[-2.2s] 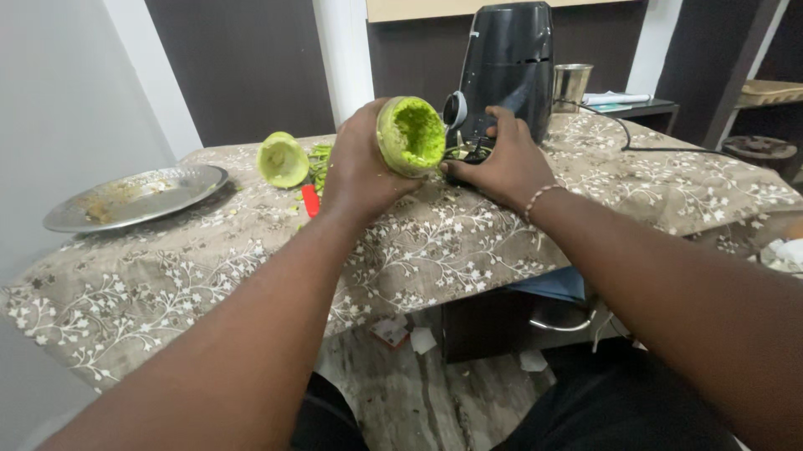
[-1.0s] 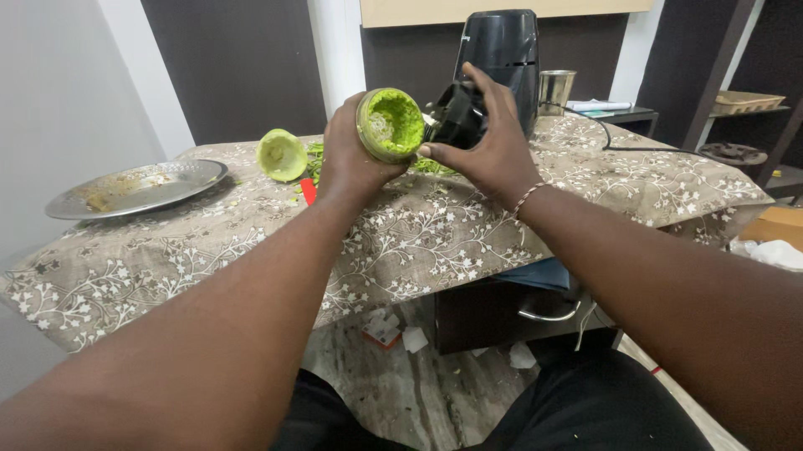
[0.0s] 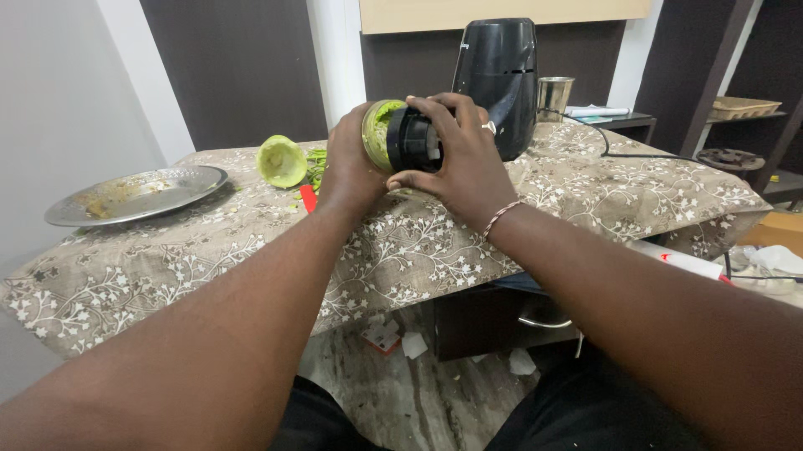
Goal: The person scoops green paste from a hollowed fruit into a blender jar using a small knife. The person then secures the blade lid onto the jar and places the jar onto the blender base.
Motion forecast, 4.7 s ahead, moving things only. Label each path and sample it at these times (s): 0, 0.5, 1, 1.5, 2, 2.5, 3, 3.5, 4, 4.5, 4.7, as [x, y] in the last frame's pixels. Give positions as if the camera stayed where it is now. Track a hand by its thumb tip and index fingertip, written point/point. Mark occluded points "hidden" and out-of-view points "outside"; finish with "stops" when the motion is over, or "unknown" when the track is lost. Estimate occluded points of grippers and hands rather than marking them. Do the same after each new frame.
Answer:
clear blender jar with green paste: [376, 134] [372, 135] [381, 144] [378, 134] [379, 139] [379, 144] [381, 123] [387, 149] stops
black blade lid: [414, 140] [405, 135] [412, 145] [409, 134] [410, 137] [410, 148] [399, 27] [371, 57] stops
left hand: [411, 166]/[378, 104] [411, 177]/[378, 107] [419, 188]/[388, 112] [411, 177]/[381, 106] [415, 182]/[382, 110] [409, 182]/[379, 114] [425, 94]/[377, 60] [408, 94]/[393, 88] [412, 101]/[389, 90] stops
right hand: [388, 194]/[411, 102] [385, 190]/[401, 94] [387, 140]/[447, 132] [389, 171]/[432, 104] [383, 159]/[437, 119] [397, 115]/[437, 138] [377, 39]/[407, 9] [348, 51]/[370, 32] [344, 52]/[381, 46] [350, 41]/[386, 31] [349, 47]/[377, 29]

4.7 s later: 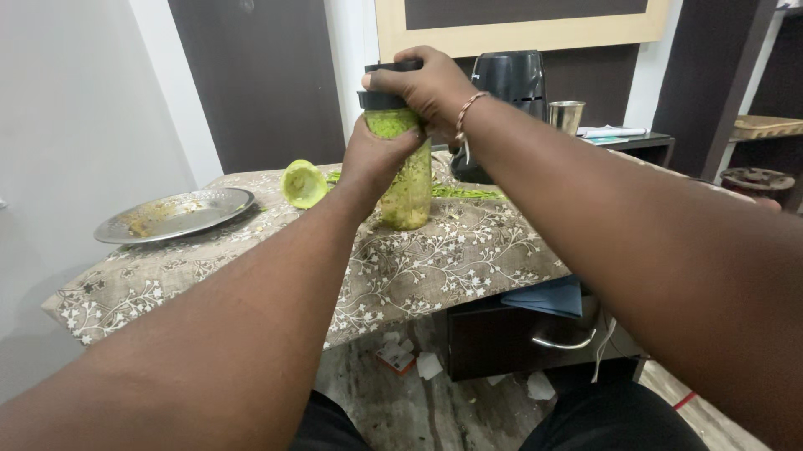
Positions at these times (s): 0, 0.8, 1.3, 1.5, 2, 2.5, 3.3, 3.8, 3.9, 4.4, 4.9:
black blade lid: [388, 88] [396, 81] [393, 85] [393, 83] [392, 84] [397, 81] stops
left hand: [423, 131]/[406, 117] [427, 130]/[413, 113] [423, 132]/[408, 119] [425, 134]/[411, 119] [424, 133]/[408, 118] [430, 132]/[420, 119] [416, 76]/[364, 65] [416, 71]/[386, 81] [413, 71]/[386, 70] [403, 60]/[396, 69] [397, 57]/[399, 75]
right hand: [370, 81]/[396, 62] [362, 97]/[412, 60] [379, 117]/[415, 57] [369, 117]/[421, 64] [374, 104]/[424, 58] [362, 99]/[432, 82] [376, 142]/[392, 116] [375, 146]/[397, 112] stops

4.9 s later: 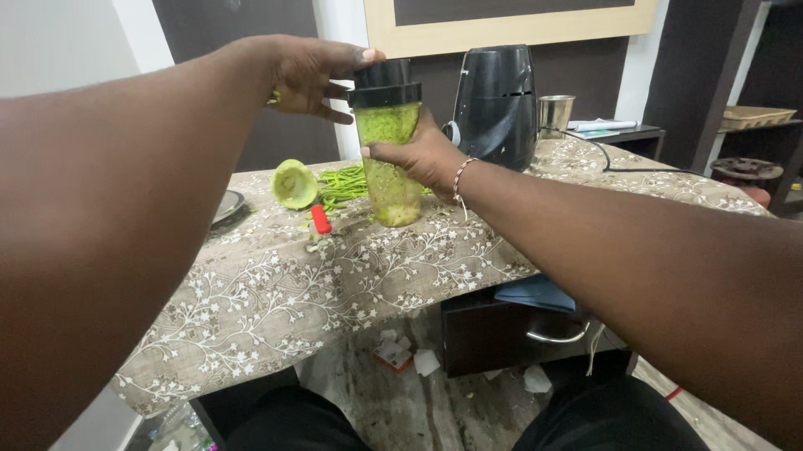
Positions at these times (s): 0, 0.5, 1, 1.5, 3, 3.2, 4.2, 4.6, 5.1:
clear blender jar with green paste: [391, 164] [389, 164] [390, 162] [392, 162] [390, 154] [398, 162] [441, 144] [431, 164] [426, 118]
black blade lid: [384, 83] [380, 86] [388, 88] [399, 87] [369, 67] [370, 85] [361, 101] [356, 129] [346, 126]
left hand: [377, 55]/[382, 72] [402, 63]/[391, 65] [415, 74]/[397, 67] [414, 70]/[383, 67] [365, 47]/[366, 68] [383, 54]/[370, 90] [366, 68]/[378, 112] [378, 81]/[386, 128] [348, 83]/[371, 97]
right hand: [363, 150]/[389, 112] [362, 152]/[388, 110] [366, 152]/[387, 107] [366, 151]/[393, 109] [371, 126]/[369, 135] [373, 141]/[381, 144] [434, 79]/[370, 147] [419, 105]/[374, 167] [438, 111]/[384, 154]

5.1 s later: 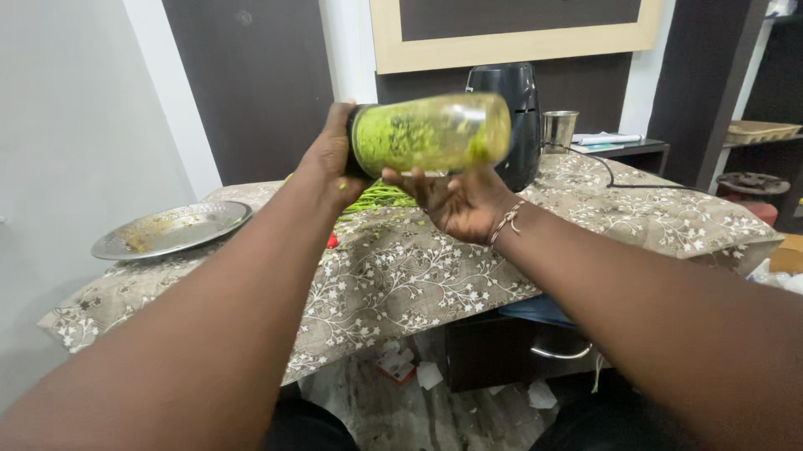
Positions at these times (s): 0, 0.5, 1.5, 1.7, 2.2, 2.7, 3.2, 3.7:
clear blender jar with green paste: [430, 134] [446, 68] outside outside [492, 9] stops
black blade lid: [353, 140] [386, 124] [496, 43] [491, 44] [489, 48] [475, 54] stops
left hand: [355, 99]/[378, 113] [357, 92]/[393, 101] [431, 149]/[427, 151] [435, 146]/[432, 149] [436, 147]/[432, 149] [433, 150]/[429, 155] stops
right hand: [443, 127]/[389, 168] [407, 89]/[426, 91] outside outside [481, 28]/[481, 17] [469, 29]/[502, 15] [466, 29]/[510, 13] [464, 41]/[512, 13]

